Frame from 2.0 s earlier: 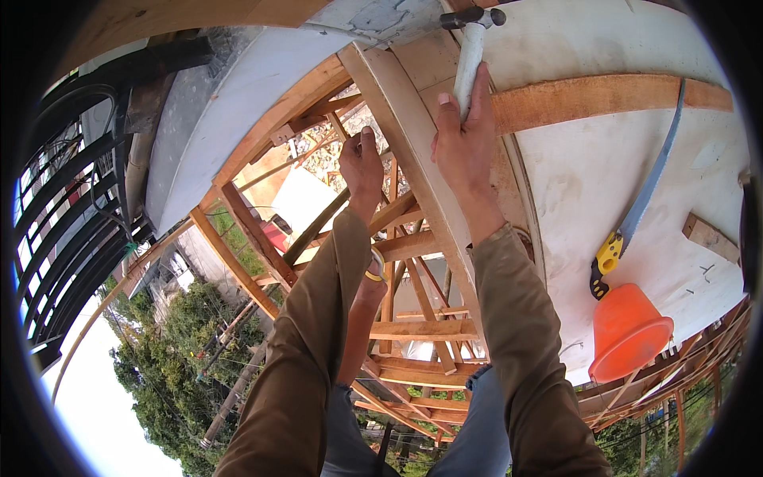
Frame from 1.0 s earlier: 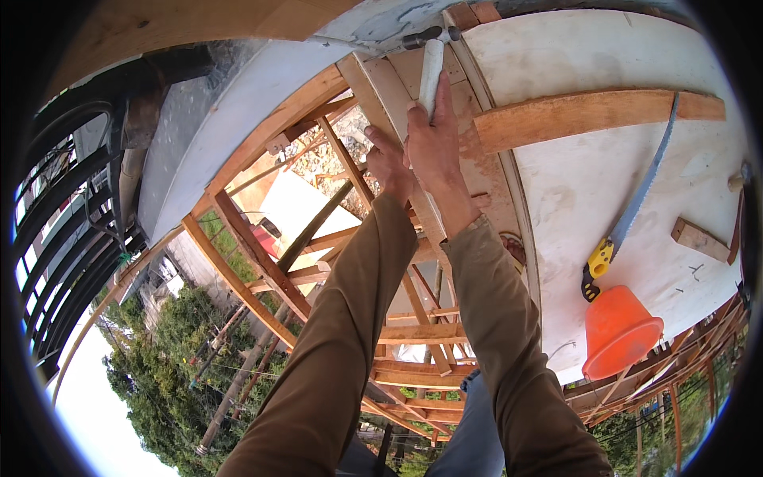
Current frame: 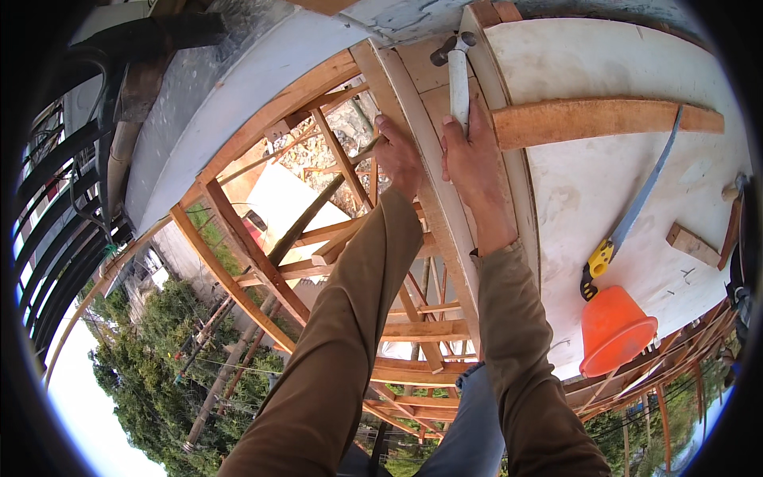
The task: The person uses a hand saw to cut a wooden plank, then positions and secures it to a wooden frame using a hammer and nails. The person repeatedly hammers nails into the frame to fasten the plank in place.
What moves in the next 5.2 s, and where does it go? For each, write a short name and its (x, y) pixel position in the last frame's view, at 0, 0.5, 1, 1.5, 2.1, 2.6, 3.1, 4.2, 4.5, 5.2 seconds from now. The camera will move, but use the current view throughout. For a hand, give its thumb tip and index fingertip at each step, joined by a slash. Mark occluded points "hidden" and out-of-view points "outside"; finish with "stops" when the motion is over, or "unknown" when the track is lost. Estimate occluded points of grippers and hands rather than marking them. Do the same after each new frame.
white-handled hammer: (458, 79) (482, 198) (457, 217) (488, 118) (472, 79) (446, 59) (475, 54) (455, 57) (510, 36) (508, 51)
left hand: (378, 115)/(402, 136) (413, 49)/(403, 39) (408, 39)/(397, 41) (416, 41)/(406, 38) (417, 35)/(409, 37) (416, 43)/(405, 40) (416, 43)/(407, 37) (374, 81)/(391, 88) stops
right hand: (448, 120)/(454, 103) (459, 245)/(482, 214) (439, 270)/(460, 236) (460, 185)/(491, 146) (454, 126)/(462, 106) (441, 92)/(469, 64) (452, 87)/(484, 58) (445, 89)/(472, 65) (488, 71)/(517, 47) (493, 76)/(528, 53)

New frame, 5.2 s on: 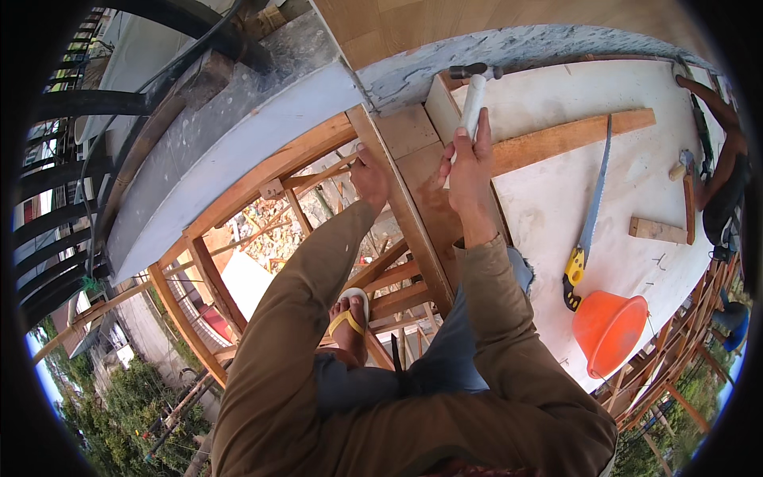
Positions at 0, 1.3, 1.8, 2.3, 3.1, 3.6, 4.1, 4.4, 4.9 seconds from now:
white-handled hammer: (472, 103) (478, 97) (426, 119) (424, 122) (410, 124) (425, 117) (455, 118) (405, 126) (441, 117)
right hand: (465, 120)/(486, 103) (469, 123)/(488, 104) (415, 148)/(432, 121) (414, 149)/(430, 125) (418, 153)/(432, 128) (411, 156)/(428, 129) (437, 138)/(469, 115) (406, 153)/(417, 125) (436, 140)/(451, 121)

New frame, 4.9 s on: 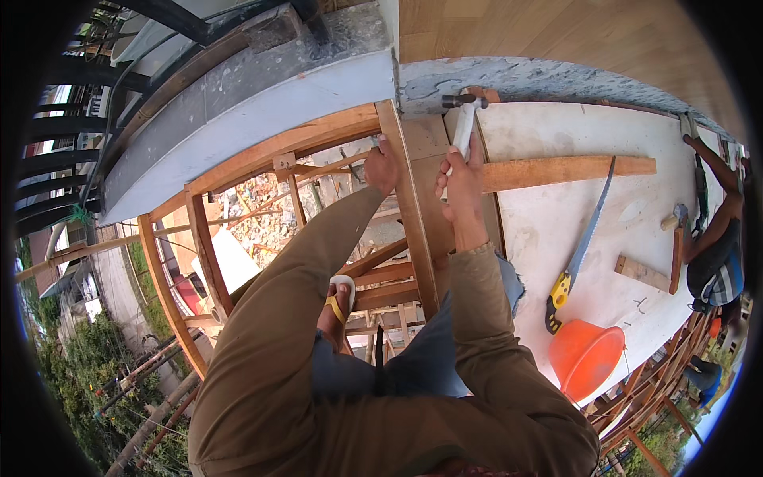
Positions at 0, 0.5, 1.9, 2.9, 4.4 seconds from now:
white-handled hammer: (464, 126) (532, 116) (369, 159) (244, 176) (589, 378)
left hand: (382, 134)/(385, 150) (383, 135)/(386, 151) (362, 175)/(350, 194) (221, 282)/(218, 287) outside
right hand: (456, 145)/(471, 133) (494, 138)/(526, 130) (395, 195)/(398, 163) (265, 189)/(276, 175) (598, 393)/(609, 395)

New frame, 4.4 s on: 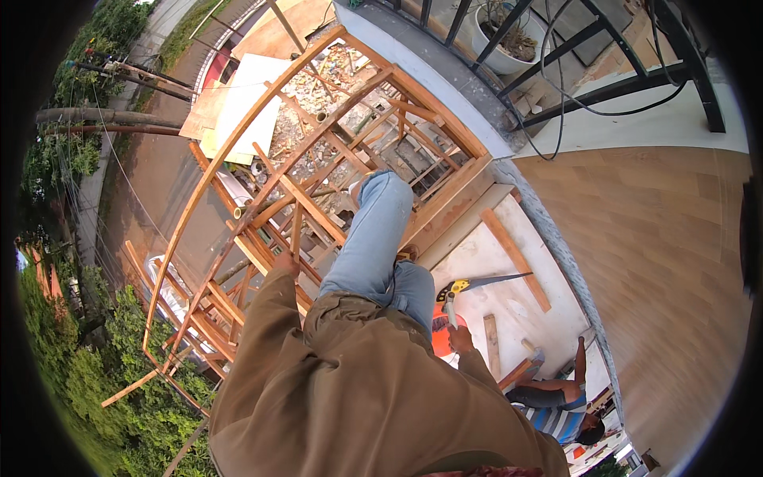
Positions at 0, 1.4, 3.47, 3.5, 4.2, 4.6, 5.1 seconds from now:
white-handled hammer: (451, 312) (465, 310) (407, 94) (407, 93) (367, 44) stops
left hand: (295, 261)/(291, 256) (289, 277)/(290, 281) (378, 69)/(381, 71) (379, 68)/(383, 71) (387, 67)/(391, 70) stops
right hand: (448, 325)/(450, 335) (461, 333)/(468, 332) (401, 106)/(408, 109) (401, 105)/(408, 108) (375, 48)/(373, 42) stops

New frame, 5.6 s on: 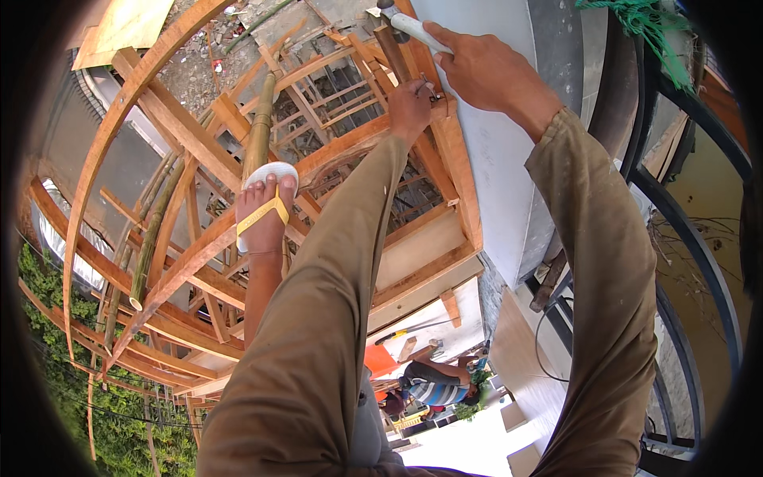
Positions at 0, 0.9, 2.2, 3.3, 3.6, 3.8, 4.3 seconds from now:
white-handled hammer: (414, 30) (438, 181) (404, 181) (401, 178) (425, 172) (405, 180) (410, 180)
left hand: (430, 84)/(432, 91) (405, 100)/(392, 88) (389, 119)/(362, 108) stops
right hand: (447, 62)/(437, 32) (449, 220)/(458, 206) (422, 208)/(427, 190) (419, 204)/(428, 186) (422, 207)/(432, 190) (420, 214)/(427, 195) (427, 210)/(438, 191)

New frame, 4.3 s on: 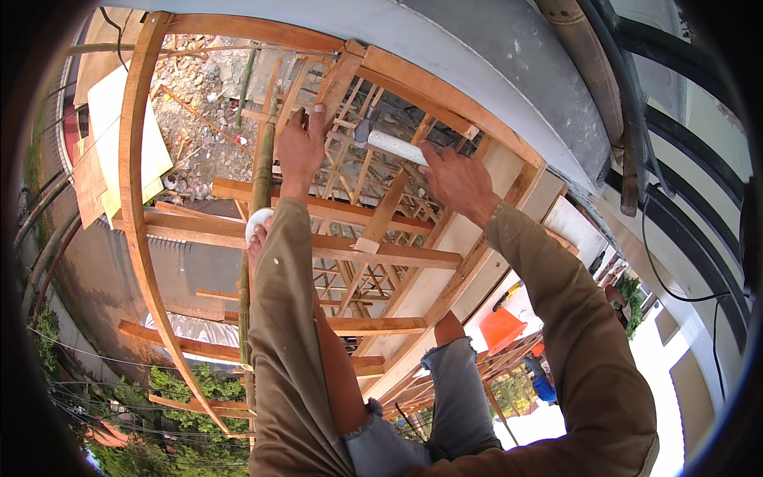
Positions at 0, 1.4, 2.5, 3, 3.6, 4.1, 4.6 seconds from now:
white-handled hammer: (391, 144) (405, 102) (431, 137) (252, 54) (212, 52) (252, 31) (192, 29)
left hand: (320, 106)/(304, 114) (255, 181)/(241, 171) (322, 47)/(336, 56) (310, 101)/(298, 92) (257, 271)/(260, 270) (262, 269)/(270, 271) (262, 269)/(269, 271)
right hand: (430, 162)/(431, 135) (424, 148)/(431, 125) (454, 192)/(455, 153) (301, 50)/(268, 27) (227, 39)/(217, 25) (294, 30)/(288, 9) (209, 31)/outside

